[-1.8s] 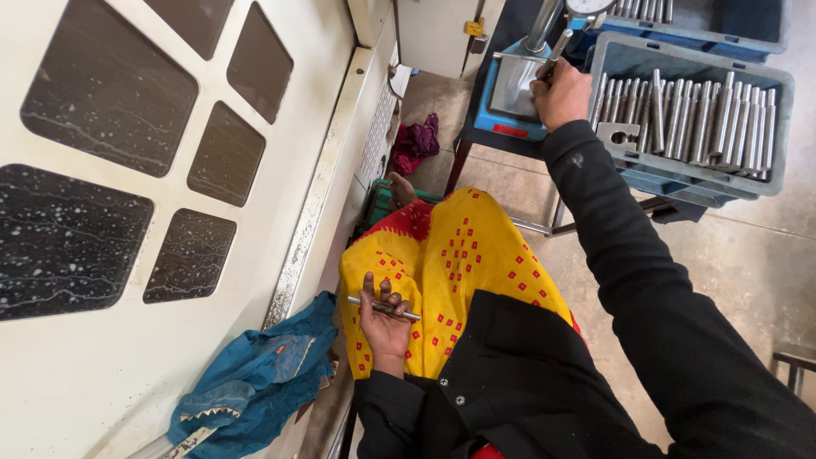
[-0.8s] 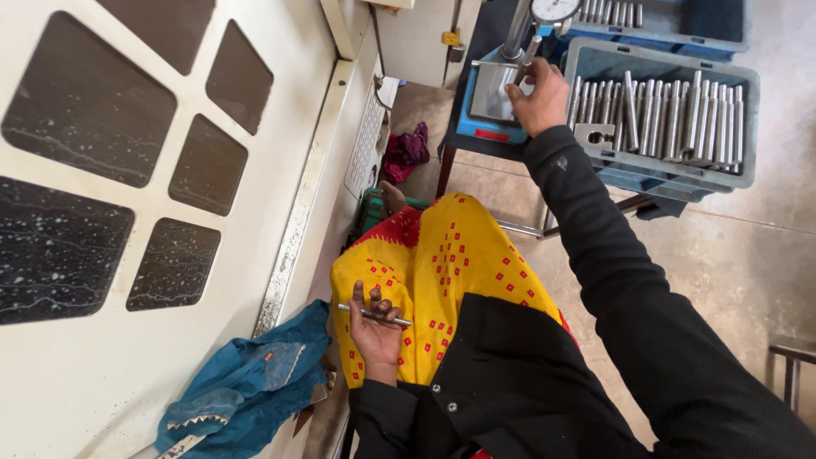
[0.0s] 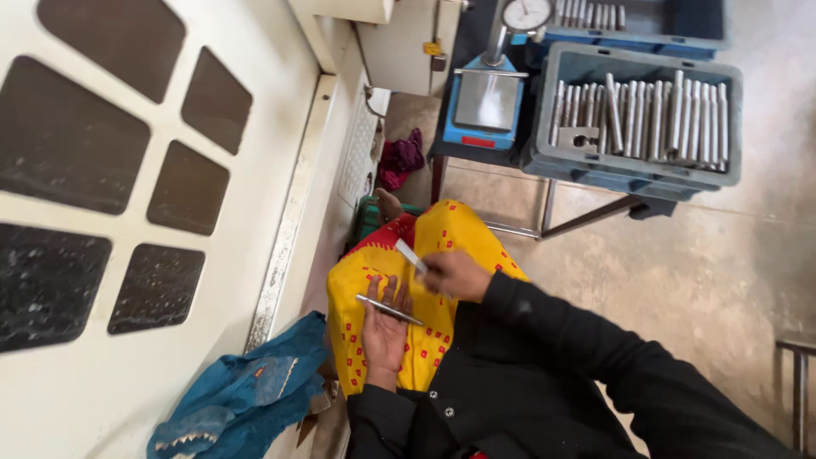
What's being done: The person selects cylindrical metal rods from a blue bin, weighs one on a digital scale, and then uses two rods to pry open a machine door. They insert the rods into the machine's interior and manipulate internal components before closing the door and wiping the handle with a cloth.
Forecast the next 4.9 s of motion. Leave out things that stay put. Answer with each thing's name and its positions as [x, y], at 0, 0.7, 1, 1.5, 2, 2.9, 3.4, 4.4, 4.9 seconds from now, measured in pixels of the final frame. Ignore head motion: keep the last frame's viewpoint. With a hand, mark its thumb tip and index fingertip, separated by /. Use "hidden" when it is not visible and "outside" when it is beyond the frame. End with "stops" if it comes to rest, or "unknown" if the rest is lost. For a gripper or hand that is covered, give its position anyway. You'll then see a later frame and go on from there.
shiny machined steel rod: [414, 259] [434, 236] [534, 171] [587, 101] [570, 95] [449, 256] [440, 278] [434, 277] [442, 289]
shiny machined steel rod: [389, 310] [441, 237] [542, 173] [579, 107] [563, 99] [443, 261] [426, 294] [433, 287] [429, 302]
flat notched metal snap gauge: [578, 139] [578, 139] [578, 139] [578, 139] [580, 118] [409, 285] [413, 305] [421, 307] [423, 316]
left hand: [365, 302]/[374, 280] [369, 298]/[380, 276] [367, 300]/[376, 278] [363, 299]/[371, 280] [362, 287]/[372, 271] [400, 280]/[408, 274] [408, 284]/[420, 281] [413, 284]/[424, 290] [416, 284]/[430, 292]
right hand: [424, 277]/[422, 276] [439, 250]/[436, 249] [533, 180]/[528, 177] [575, 122]/[596, 113] [563, 119]/[577, 106] [451, 274]/[449, 267] [438, 296]/[434, 289] [434, 304]/[437, 284] [441, 302]/[443, 298]

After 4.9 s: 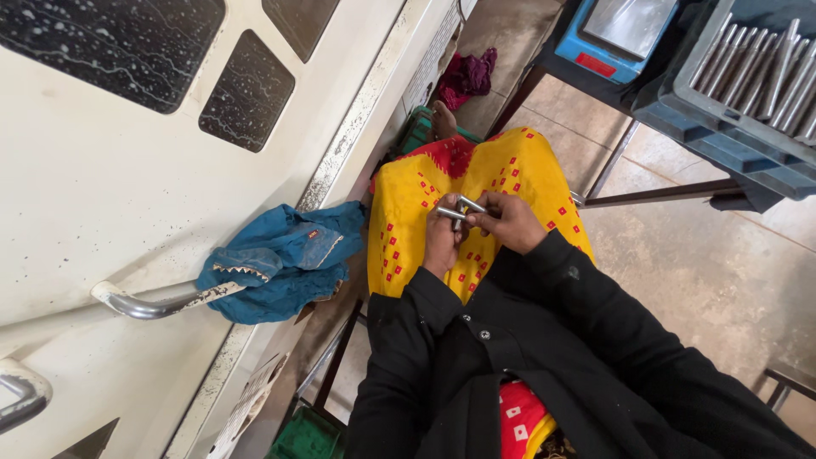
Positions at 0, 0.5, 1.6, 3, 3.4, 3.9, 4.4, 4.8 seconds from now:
shiny machined steel rod: [474, 207] [467, 207] [471, 203] [496, 189] [676, 101] outside outside outside
shiny machined steel rod: [458, 215] [461, 210] [456, 216] [489, 189] [683, 110] outside outside outside
flat notched metal snap gauge: [458, 221] [452, 214] [457, 217] [464, 218] [456, 205] stops
left hand: [449, 195]/[461, 207] [442, 196]/[453, 205] [448, 195]/[462, 203] [459, 197]/[472, 202] [445, 193]/[457, 199] [442, 183]/[454, 192] stops
right hand: [471, 219]/[473, 216] [468, 223]/[465, 199] [472, 220]/[473, 213] [474, 201]/[483, 196] [663, 109]/[655, 97] [786, 26]/outside outside outside

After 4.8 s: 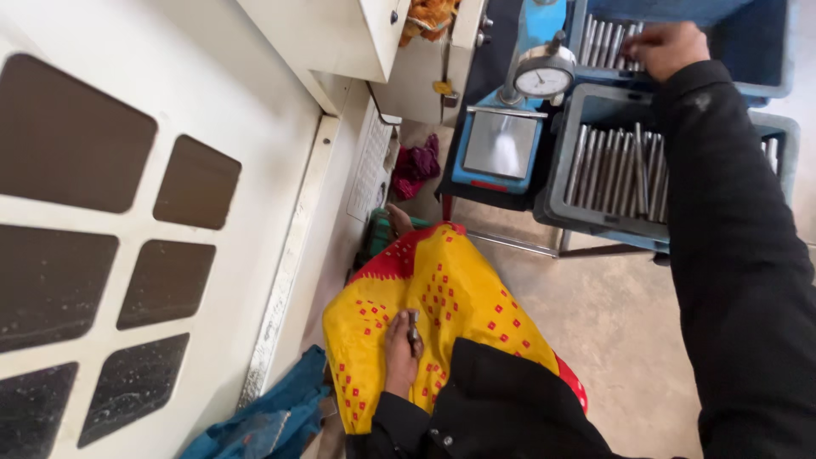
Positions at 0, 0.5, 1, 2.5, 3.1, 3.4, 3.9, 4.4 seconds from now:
shiny machined steel rod: [634, 47] [637, 62] [641, 84] stops
shiny machined steel rod: [643, 48] [645, 64] [649, 85] stops
flat notched metal snap gauge: [413, 328] [419, 317] [425, 325] [437, 323] [430, 324] [439, 320] [495, 273] [587, 175]
dull steel rod: [640, 168] [635, 139] [595, 139] hidden hidden [429, 351] [437, 351] [423, 330]
dull steel rod: hidden hidden hidden hidden hidden [426, 353] [433, 353] [421, 333]
left hand: [402, 311]/[415, 313] [411, 304]/[423, 306] [415, 307]/[429, 309] [430, 316]/[435, 304] [408, 321]/[417, 326] [421, 313]/[426, 321] [424, 312]/[431, 323] [396, 313]/[404, 306]
right hand: [636, 45]/[632, 38] [629, 144]/[648, 119] [583, 131]/[604, 109] [630, 160]/[626, 166] [426, 416]/[414, 387] [437, 327]/[436, 303] [505, 266]/[497, 247] [595, 165]/[598, 155]

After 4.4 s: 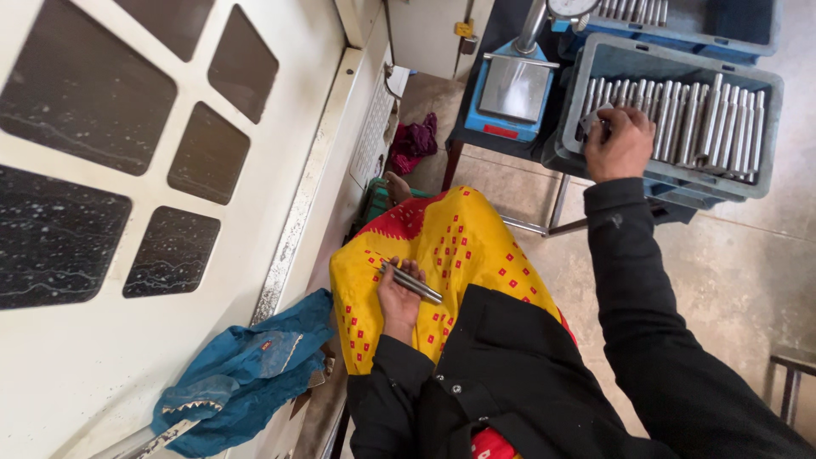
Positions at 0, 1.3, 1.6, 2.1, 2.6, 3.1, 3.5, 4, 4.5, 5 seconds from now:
flat notched metal snap gauge: [593, 128] [603, 154] stops
dull steel rod: [414, 282] [413, 282] [416, 290] [393, 368] [351, 410] [355, 394] [361, 396] [362, 393] [453, 352] [571, 252]
dull steel rod: [411, 287] [411, 290] [412, 299] [392, 380] [353, 422] [354, 406] [357, 406] [360, 404] [453, 366] [571, 259]
left hand: [388, 266]/[397, 260] [387, 270]/[394, 264] [407, 285]/[412, 272] [398, 374]/[415, 368] [339, 411]/[358, 408] [331, 381]/[332, 370] [345, 377]/[354, 382] [350, 388]/[355, 369] [451, 386]/[442, 348] [454, 331]/[424, 292]
right hand: [599, 124]/[603, 114] [634, 156]/[665, 129] [443, 306]/[436, 279] [417, 383]/[397, 355] [397, 397]/[390, 387] [396, 430]/[376, 399] [379, 437]/[365, 403] [409, 412]/[389, 379] [450, 370]/[434, 356] [530, 254]/[529, 240]

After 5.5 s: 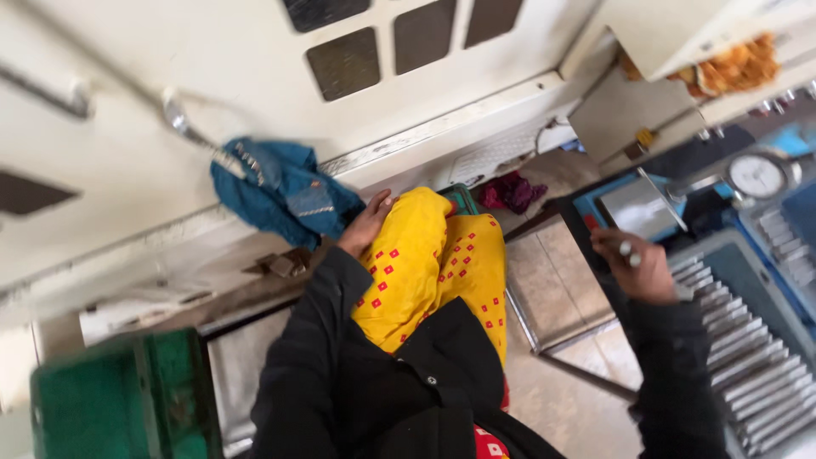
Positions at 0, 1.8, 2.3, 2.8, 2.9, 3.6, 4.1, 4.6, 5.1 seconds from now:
dull steel rod: [625, 249] [586, 200] [501, 201] [395, 204] [370, 204] outside outside outside [26, 130]
dull steel rod: [634, 260] [585, 209] [502, 211] [397, 213] [373, 213] [163, 138] [143, 152] [98, 152] [62, 152]
left hand: [389, 200]/[392, 192] [263, 299]/[264, 298] [141, 257]/[153, 264] [192, 217]/[210, 204] [233, 216]/[239, 185] outside outside/[32, 109] outside/[19, 97] [16, 125]/[37, 91]
right hand: [597, 245]/[596, 233] [578, 222]/[590, 215] unknown

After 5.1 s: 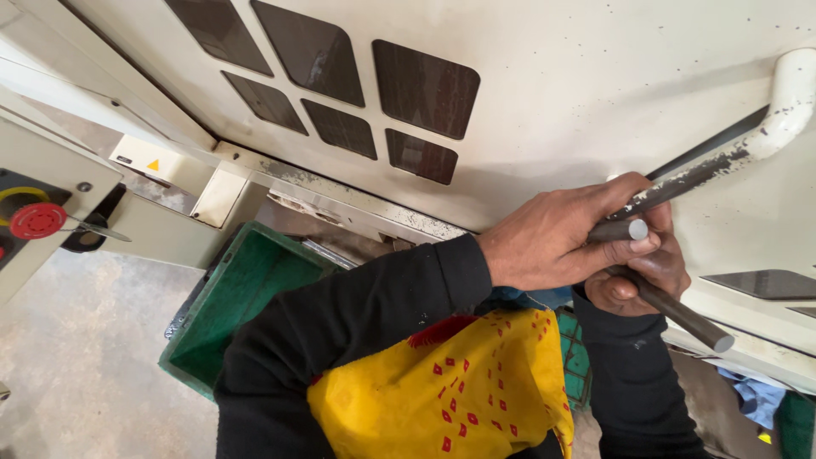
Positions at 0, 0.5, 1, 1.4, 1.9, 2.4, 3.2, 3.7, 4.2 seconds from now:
dull steel rod: [617, 231] [613, 226] [616, 209] [584, 196] [582, 213] [577, 221] [578, 220] [582, 221] [583, 229]
dull steel rod: [671, 307] [665, 305] [666, 302] [646, 286] [640, 302] [634, 309] [629, 308] [621, 302] [623, 309]
left hand: [649, 249]/[654, 212] [643, 246]/[649, 196] [641, 228]/[651, 170] [625, 209]/[634, 177] [632, 219]/[616, 213] [631, 226]/[617, 217] [628, 229]/[618, 219] [631, 231]/[619, 224] [633, 237]/[624, 227]
right hand: [618, 284]/[626, 240] [618, 278]/[624, 232] [622, 285]/[618, 249] [606, 285]/[594, 245] [600, 287]/[594, 253] [592, 285]/[592, 251] [587, 282]/[590, 247] stops

